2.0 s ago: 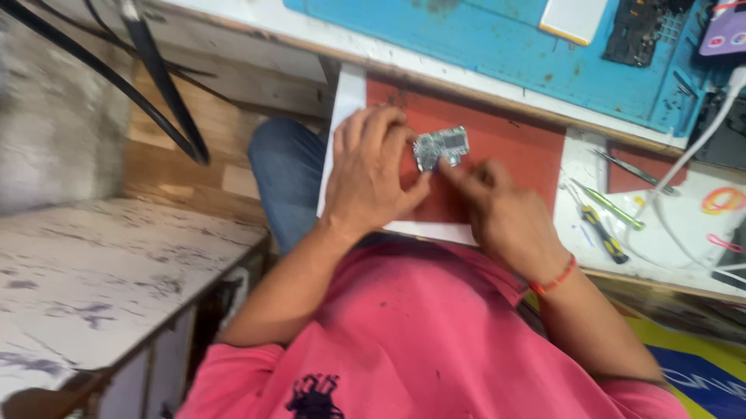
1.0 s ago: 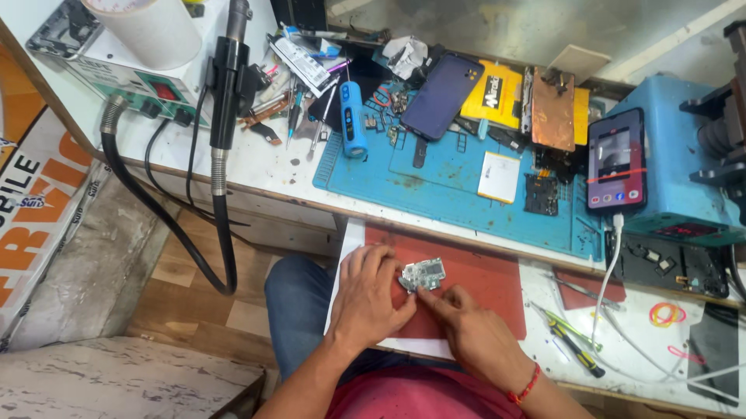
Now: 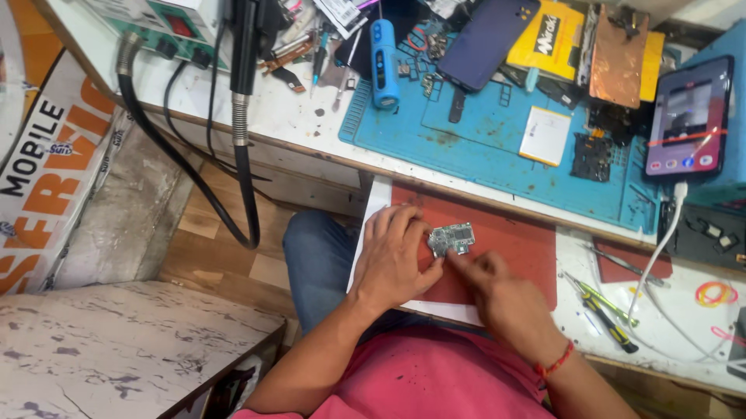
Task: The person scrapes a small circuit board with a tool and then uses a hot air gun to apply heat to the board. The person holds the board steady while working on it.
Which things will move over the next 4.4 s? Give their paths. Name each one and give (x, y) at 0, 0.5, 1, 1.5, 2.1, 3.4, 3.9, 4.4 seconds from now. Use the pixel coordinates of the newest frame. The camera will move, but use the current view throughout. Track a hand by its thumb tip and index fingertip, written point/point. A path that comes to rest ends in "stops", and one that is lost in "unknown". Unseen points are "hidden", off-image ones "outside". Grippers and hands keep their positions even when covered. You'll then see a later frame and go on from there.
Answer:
small green circuit board: (451, 239) (452, 236) (450, 233) (449, 235) (445, 232) (457, 217) (451, 230) (449, 229)
purple-handled cleaning brush: (449, 251) (451, 248) (447, 245) (449, 240) (467, 226) (454, 226) (440, 245) (440, 244)
left hand: (439, 263)/(425, 230) (437, 259)/(424, 228) (438, 256)/(424, 225) (434, 257)/(423, 223) (435, 261)/(423, 222) (444, 242)/(432, 208) (437, 252)/(426, 219) (436, 254)/(424, 222)
right hand: (484, 276)/(463, 242) (484, 272)/(461, 238) (481, 267)/(460, 238) (483, 273)/(457, 236) (488, 282)/(464, 244) (492, 262)/(468, 227) (485, 275)/(458, 239) (483, 268)/(458, 234)

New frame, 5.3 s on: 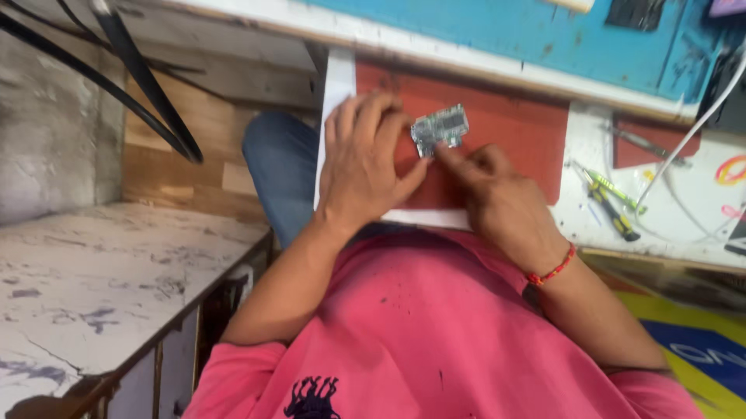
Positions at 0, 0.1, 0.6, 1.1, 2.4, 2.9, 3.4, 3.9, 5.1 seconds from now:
small green circuit board: (439, 129) (438, 134) (435, 137) (433, 140) (436, 136) (436, 146) (438, 130) stops
purple-handled cleaning brush: (437, 143) (450, 136) (461, 111) (456, 114) (452, 121) (452, 132) (451, 139) (434, 152) (430, 153)

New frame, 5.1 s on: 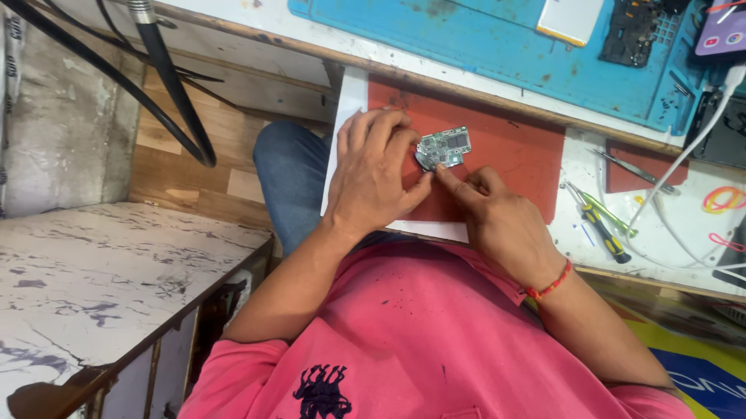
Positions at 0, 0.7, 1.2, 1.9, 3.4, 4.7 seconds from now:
purple-handled cleaning brush: (435, 164) (448, 155) (446, 158) (449, 154) (459, 156) (455, 153)

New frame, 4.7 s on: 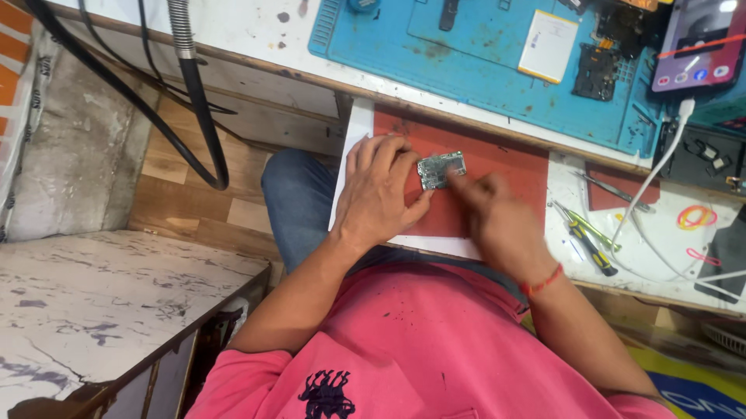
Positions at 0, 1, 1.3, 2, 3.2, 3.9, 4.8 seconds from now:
purple-handled cleaning brush: (450, 172) (449, 156) (441, 181) (445, 159) (431, 156) (455, 163) (461, 174)
right hand: (473, 206)/(450, 171) (471, 208)/(447, 173) (466, 216)/(441, 174) (464, 203)/(444, 167) (459, 205)/(435, 172) (475, 206)/(455, 173) (474, 197)/(467, 171)

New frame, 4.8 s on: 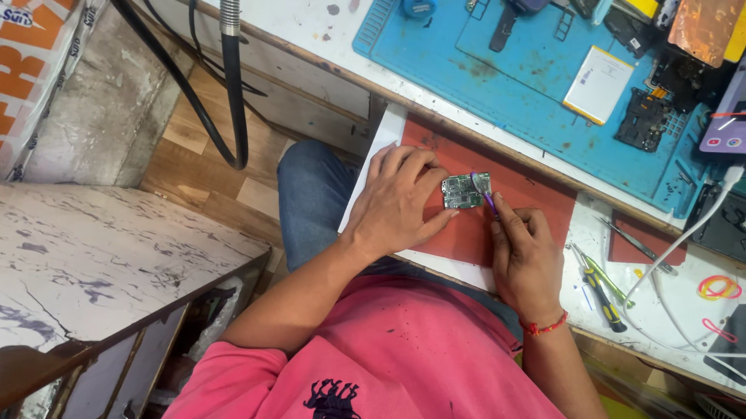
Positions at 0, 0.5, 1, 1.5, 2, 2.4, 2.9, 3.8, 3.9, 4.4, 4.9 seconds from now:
purple-handled cleaning brush: (487, 198) (484, 206) (490, 202) (491, 191) (467, 196) (471, 199) (458, 201) (480, 186) (473, 186) (454, 200) (451, 200)
right hand: (496, 224)/(494, 196) (491, 231)/(489, 205) (501, 233)/(500, 197) (505, 231)/(501, 191) (493, 239)/(480, 199) (493, 239)/(479, 197) (489, 240)/(473, 203) (489, 230)/(480, 194) (485, 231)/(475, 194) (468, 235)/(456, 200) (475, 235)/(460, 200)

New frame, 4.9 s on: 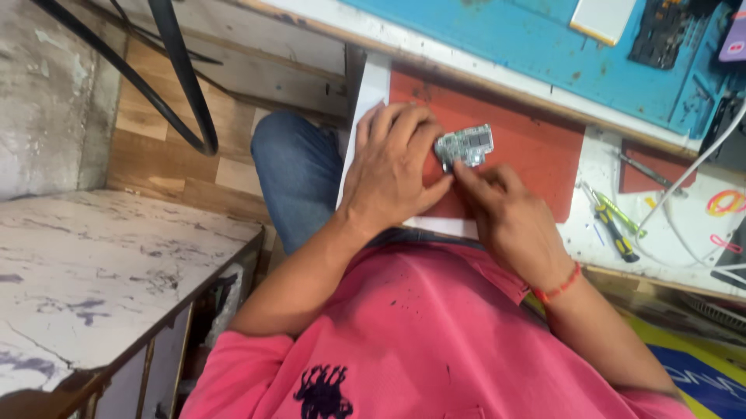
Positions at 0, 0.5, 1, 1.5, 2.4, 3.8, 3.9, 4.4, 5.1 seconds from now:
purple-handled cleaning brush: (452, 161) (456, 168) (449, 158) (468, 160) (456, 165) (461, 162) (478, 141) (468, 155) (468, 159)
right hand: (482, 196)/(462, 160) (494, 201)/(471, 162) (478, 190)/(462, 155) (491, 196)/(478, 159) (491, 204)/(465, 160) (490, 197)/(471, 156) (495, 195)/(477, 155) (494, 197)/(472, 159) (506, 206)/(481, 166)

